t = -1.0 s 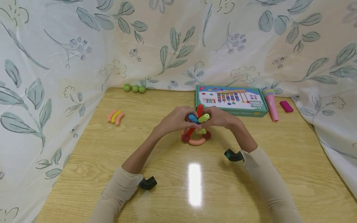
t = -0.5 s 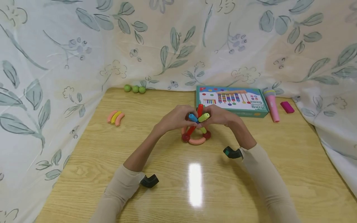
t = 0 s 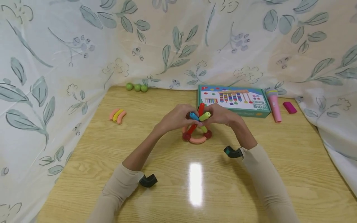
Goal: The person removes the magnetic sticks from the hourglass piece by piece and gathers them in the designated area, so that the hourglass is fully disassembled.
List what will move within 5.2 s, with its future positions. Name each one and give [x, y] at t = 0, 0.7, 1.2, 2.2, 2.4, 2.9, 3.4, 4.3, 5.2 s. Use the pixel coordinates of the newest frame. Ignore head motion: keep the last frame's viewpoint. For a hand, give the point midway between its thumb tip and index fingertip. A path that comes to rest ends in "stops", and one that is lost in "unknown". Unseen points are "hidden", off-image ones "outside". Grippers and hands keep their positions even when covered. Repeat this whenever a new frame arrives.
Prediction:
blue magnetic stick: [194, 116] [191, 113] [151, 113] [150, 102] stops
left hand: [200, 123] [197, 118] [154, 114] [150, 103] [149, 103] [148, 105] [147, 103] [201, 108] [202, 110]

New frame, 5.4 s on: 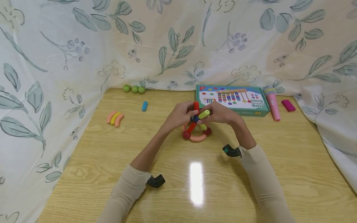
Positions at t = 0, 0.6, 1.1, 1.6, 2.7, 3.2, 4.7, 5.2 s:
red magnetic stick: [196, 106] [185, 100] [158, 103] [156, 107] [149, 104] [150, 107] stops
lime green magnetic stick: [204, 114] [204, 114] [204, 114] [204, 114] [204, 114] [204, 114] [183, 100] [153, 104]
left hand: [199, 112] [189, 104] [156, 107] [153, 106] [147, 103] [199, 109] [184, 103] [154, 108]

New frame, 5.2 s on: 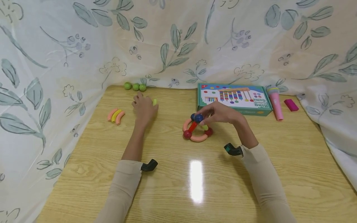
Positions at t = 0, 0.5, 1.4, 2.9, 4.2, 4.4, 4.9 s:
dark blue magnetic ball: [199, 118] [199, 118] [199, 118] [200, 120] [151, 87] stops
left hand: [155, 106] [151, 102] [160, 99] [204, 121] [153, 87] [153, 88] [166, 90]
right hand: [200, 121] [200, 121] [202, 121] [209, 132] stops

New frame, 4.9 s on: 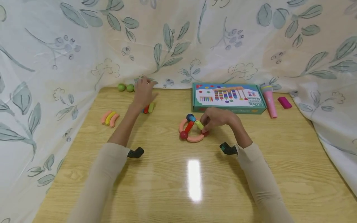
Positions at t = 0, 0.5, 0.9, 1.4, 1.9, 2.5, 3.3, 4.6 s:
red magnetic stick: [189, 127] [189, 127] [188, 126] [179, 112] [158, 106] [154, 106] [152, 107] [152, 107]
blue magnetic stick: [192, 118] [192, 118] [192, 118] [192, 118] [192, 118] [192, 118] [193, 118] [157, 106]
left hand: [160, 90] [189, 127] [188, 131] [180, 119] [159, 112] [156, 111] [195, 119] [156, 108]

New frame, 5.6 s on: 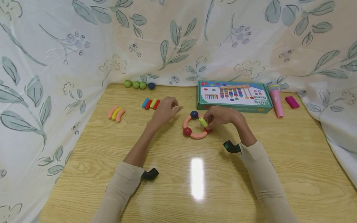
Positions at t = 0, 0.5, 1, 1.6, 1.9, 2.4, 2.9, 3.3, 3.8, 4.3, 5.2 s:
lime green magnetic stick: [203, 122] [203, 122] [203, 122] [170, 102] [166, 105] stops
peach curved magnetic stick: [186, 121] [186, 121] [186, 121] [186, 121] [186, 121] [186, 121] [186, 121] [186, 121] [191, 121] [190, 120] [164, 113]
left hand: [181, 108] [206, 124] [205, 122] [172, 105] [166, 107] [165, 101] [163, 102] [168, 99] [192, 123] [193, 120] [188, 115]
right hand: [208, 128] [208, 130] [208, 129] [207, 130] [207, 130] [207, 130] [207, 129] [210, 130] [200, 118] [197, 116] [198, 115]

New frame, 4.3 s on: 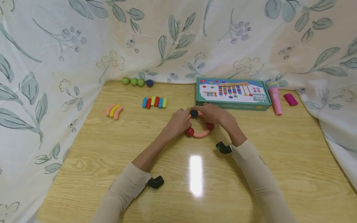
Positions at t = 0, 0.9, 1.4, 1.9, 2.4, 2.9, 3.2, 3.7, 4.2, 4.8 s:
peach curved magnetic stick: [189, 118] [162, 111] [145, 106] [124, 111] [122, 111] [120, 114] stops
dark blue magnetic ball: [194, 113] [194, 113] [194, 113] [194, 113] [194, 113] [194, 113] [194, 113] [192, 114] [193, 115] [188, 110]
left hand: [191, 118] [186, 112] [145, 110] [124, 112] [118, 110] [120, 109] [156, 103] [196, 114] [197, 115] [192, 110]

